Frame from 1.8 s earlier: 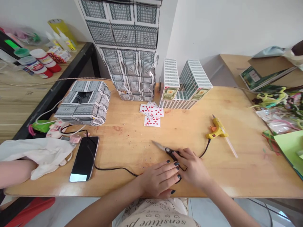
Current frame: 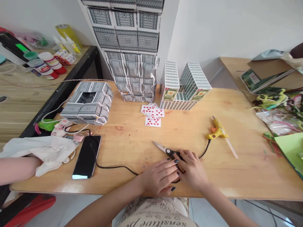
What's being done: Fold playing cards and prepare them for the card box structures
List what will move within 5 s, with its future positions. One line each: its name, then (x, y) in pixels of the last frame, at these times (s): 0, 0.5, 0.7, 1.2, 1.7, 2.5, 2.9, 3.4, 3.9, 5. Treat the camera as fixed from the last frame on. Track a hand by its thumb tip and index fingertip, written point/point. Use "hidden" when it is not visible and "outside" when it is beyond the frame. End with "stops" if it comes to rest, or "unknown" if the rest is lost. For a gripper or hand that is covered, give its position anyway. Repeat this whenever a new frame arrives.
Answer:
left hand: (173, 191)/(178, 176) (173, 190)/(178, 175) (173, 191)/(178, 176) (173, 190)/(178, 176) (173, 191)/(178, 176) (173, 191)/(177, 176) (173, 190)/(177, 176) (169, 171)/(175, 158) (181, 147)/(180, 139) (181, 154)/(179, 138)

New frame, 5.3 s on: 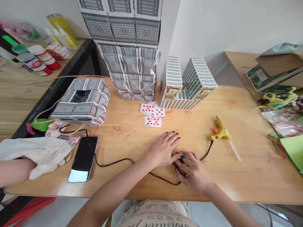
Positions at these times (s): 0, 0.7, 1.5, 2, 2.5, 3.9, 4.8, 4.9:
left hand: (183, 156)/(181, 140) (182, 155)/(181, 141) (180, 154)/(179, 142) (181, 152)/(179, 139) (181, 153)/(178, 139) (179, 147)/(179, 136) (182, 152)/(181, 139) (183, 152)/(180, 139)
right hand: (179, 168)/(173, 162) (178, 166)/(172, 160) (177, 167)/(172, 160) (177, 166)/(173, 159) (176, 166)/(172, 160) (177, 167)/(177, 153) (179, 170)/(174, 159) (179, 170)/(174, 159)

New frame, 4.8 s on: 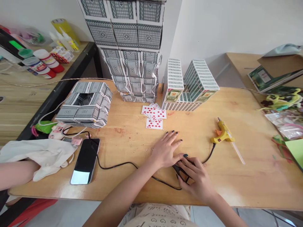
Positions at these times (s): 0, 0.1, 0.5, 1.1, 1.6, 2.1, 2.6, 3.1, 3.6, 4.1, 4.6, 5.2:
black-handled scissors: (176, 165) (175, 164) (175, 163) (176, 161) (175, 160) (171, 157) (174, 159) (175, 152) (172, 161) (172, 154) (175, 158) (176, 159)
left hand: (184, 154)/(182, 141) (184, 154)/(182, 141) (185, 154)/(181, 141) (182, 152)/(181, 142) (179, 148)/(181, 143) (168, 143)/(171, 138) (177, 150)/(179, 139) (180, 145)/(181, 135) (177, 154)/(178, 141) (177, 146)/(178, 136) (179, 149)/(184, 142) (181, 152)/(184, 144)
right hand: (180, 173)/(176, 162) (180, 173)/(176, 162) (180, 170)/(176, 161) (182, 172)/(183, 163) (183, 168)/(179, 161) (174, 174)/(171, 156) (176, 169)/(171, 161) (177, 163)/(172, 155) (175, 172)/(170, 163) (174, 164)/(169, 156) (176, 168)/(172, 159) (177, 169)/(173, 161)

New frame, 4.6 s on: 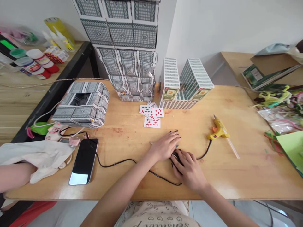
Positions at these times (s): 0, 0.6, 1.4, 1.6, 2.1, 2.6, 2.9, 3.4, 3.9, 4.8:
black-handled scissors: (173, 155) (174, 156) (173, 154) (173, 154) (173, 181) (174, 177) (173, 176) (173, 171) (174, 177) (174, 177)
left hand: (177, 146)/(181, 140) (179, 149)/(182, 142) (179, 145)/(181, 143) (179, 146)/(182, 140) (178, 175)/(179, 161) (179, 167)/(179, 151) (179, 167)/(178, 151) (179, 165)/(178, 151) (179, 167)/(178, 152) (179, 169)/(178, 154)
right hand: (174, 165)/(170, 157) (175, 166)/(172, 158) (174, 163)/(170, 155) (174, 163)/(171, 155) (177, 188)/(172, 183) (178, 182)/(171, 176) (177, 181)/(172, 179) (175, 179)/(171, 173) (178, 183)/(171, 179) (178, 183)/(171, 177)

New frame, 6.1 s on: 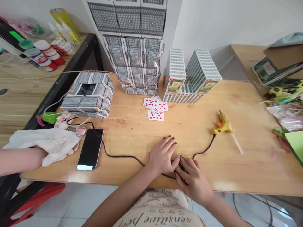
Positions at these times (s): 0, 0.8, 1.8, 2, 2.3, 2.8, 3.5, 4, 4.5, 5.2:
black-handled scissors: (176, 166) (176, 165) (175, 169) (176, 169) (175, 168) (171, 165) (170, 165) (171, 165) (170, 165) (167, 165)
left hand: (180, 158)/(178, 145) (178, 157)/(178, 146) (176, 164)/(178, 151) (176, 163)/(178, 149) (175, 160)/(177, 150) (160, 158)/(166, 149) (144, 164)/(147, 152) (142, 161)/(146, 152) (143, 150)/(149, 142) (148, 166)/(157, 159)
right hand: (178, 172)/(172, 167) (179, 172)/(174, 168) (178, 178)/(172, 174) (177, 178)/(172, 174) (174, 176)/(170, 171) (180, 175)/(174, 169) (185, 172)/(178, 165) (184, 169)/(180, 152) (183, 174)/(172, 163) (181, 172)/(174, 168)

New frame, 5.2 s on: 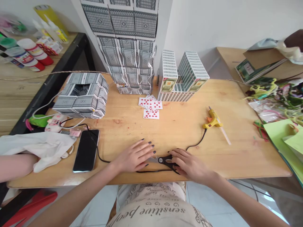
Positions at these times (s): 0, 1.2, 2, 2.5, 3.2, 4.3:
black-handled scissors: (164, 160) (167, 170) (170, 170) (169, 173) (170, 171) (164, 161)
left hand: (146, 163)/(155, 154) (161, 178)/(168, 162) (183, 177)/(180, 151) (179, 165)/(178, 150) (182, 164)/(177, 148) (190, 192)/(197, 175)
right hand: (177, 165)/(171, 162) (175, 174)/(169, 165) (175, 176)/(169, 170) (175, 179)/(171, 175) (175, 175)/(174, 175) unknown

